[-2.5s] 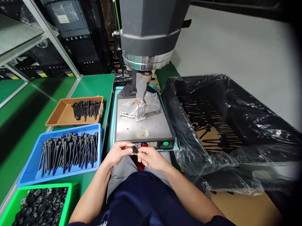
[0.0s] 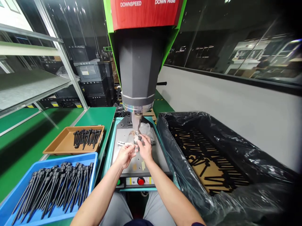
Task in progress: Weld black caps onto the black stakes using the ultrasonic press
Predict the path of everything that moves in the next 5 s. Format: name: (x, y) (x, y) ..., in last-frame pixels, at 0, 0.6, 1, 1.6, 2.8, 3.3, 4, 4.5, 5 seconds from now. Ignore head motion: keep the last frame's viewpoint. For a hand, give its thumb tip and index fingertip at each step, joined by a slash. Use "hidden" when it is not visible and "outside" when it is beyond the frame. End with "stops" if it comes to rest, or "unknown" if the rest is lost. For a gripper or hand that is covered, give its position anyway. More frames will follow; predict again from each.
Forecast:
left hand: (135, 145)/(133, 146) (135, 142)/(133, 143) (135, 142)/(133, 143) (137, 142)/(134, 143) (139, 143)/(137, 144) (128, 166)/(125, 163) (115, 180)/(110, 170) (114, 175)/(109, 167) (132, 148)/(128, 144)
right hand: (139, 140)/(139, 135) (136, 133)/(136, 129) (141, 128)/(140, 127) (143, 132)/(144, 130) (152, 134)/(151, 132) (165, 149)/(165, 147) (166, 179)/(172, 173) unknown

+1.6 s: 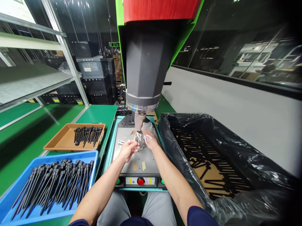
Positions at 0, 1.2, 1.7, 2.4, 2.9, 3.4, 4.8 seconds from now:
left hand: (138, 142)/(136, 143) (140, 143)/(138, 144) (128, 166)/(125, 162) (115, 178)/(109, 168) (113, 174)/(109, 166) (133, 147)/(129, 144) (137, 140)/(134, 139)
right hand: (144, 132)/(145, 130) (153, 134)/(152, 132) (166, 150)/(167, 148) (166, 180)/(172, 174) unknown

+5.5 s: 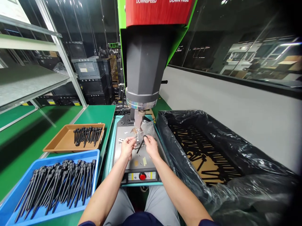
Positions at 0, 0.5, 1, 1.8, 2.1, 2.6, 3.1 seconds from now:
black plastic stake: (141, 145) (147, 158) (140, 162) (66, 185) (27, 201) hidden hidden
small black cap: (145, 137) (147, 152) (140, 156) hidden hidden hidden hidden
left hand: (137, 139)/(134, 138) (130, 149)/(126, 147) (141, 165)/(140, 165) (76, 178)/(74, 178) (37, 195)/(37, 193) (43, 189)/(43, 187) (45, 191)/(46, 193)
right hand: (145, 138)/(144, 137) (144, 155)/(145, 149) (137, 160)/(140, 154) (136, 165)/(136, 158) (134, 167)/(134, 161) (134, 170)/(134, 165) (134, 171)/(134, 167)

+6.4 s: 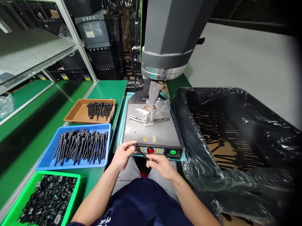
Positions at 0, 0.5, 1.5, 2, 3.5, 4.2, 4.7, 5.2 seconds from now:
black plastic stake: (144, 156) (147, 161) (157, 161) (159, 148) (150, 112) stops
small black cap: (135, 146) (137, 147) (151, 144) (156, 134) (151, 106) stops
left hand: (136, 148)/(136, 142) (136, 147)/(138, 144) (151, 143)/(152, 141) (143, 115)/(138, 111) (145, 114)/(141, 108) (146, 115)/(141, 109) (132, 125)/(123, 117) unknown
right hand: (148, 162)/(143, 159) (150, 164)/(143, 162) (153, 143)/(148, 147) (155, 133)/(154, 133) (150, 107)/(150, 104) (157, 115)/(156, 112) (165, 128)/(165, 126) (176, 151)/(182, 145)

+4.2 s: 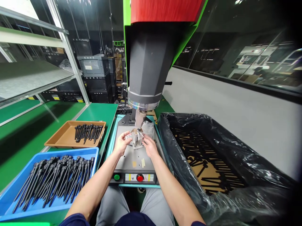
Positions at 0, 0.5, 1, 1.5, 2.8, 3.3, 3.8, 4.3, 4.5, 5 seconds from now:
black plastic stake: (138, 136) (138, 136) (138, 136) (138, 136) (138, 136) (138, 136) (140, 135) (141, 157) (142, 158) (135, 164)
small black cap: (139, 131) (139, 131) (139, 131) (139, 131) (139, 131) (139, 131) (139, 130) (143, 148) (144, 152) (134, 159)
left hand: (134, 138)/(130, 132) (121, 148)/(112, 140) unknown
right hand: (144, 138)/(144, 135) (153, 151)/(153, 148) (165, 176)/(171, 169) (165, 177)/(171, 170) (139, 151)/(138, 148) (141, 136)/(142, 131) (139, 130)/(138, 128) (142, 148)/(141, 147) (141, 155)/(141, 148) (131, 163)/(133, 155)

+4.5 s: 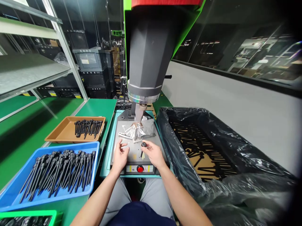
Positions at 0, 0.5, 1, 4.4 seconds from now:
black plastic stake: (143, 151) (135, 156) (129, 155) hidden
small black cap: (144, 144) (135, 151) (127, 149) hidden
left hand: (130, 146)/(125, 139) (134, 156)/(135, 158) (130, 161)/(130, 160) (119, 154)/(114, 153)
right hand: (141, 147)/(141, 141) (132, 154)/(133, 147) (125, 158)/(125, 156) unknown

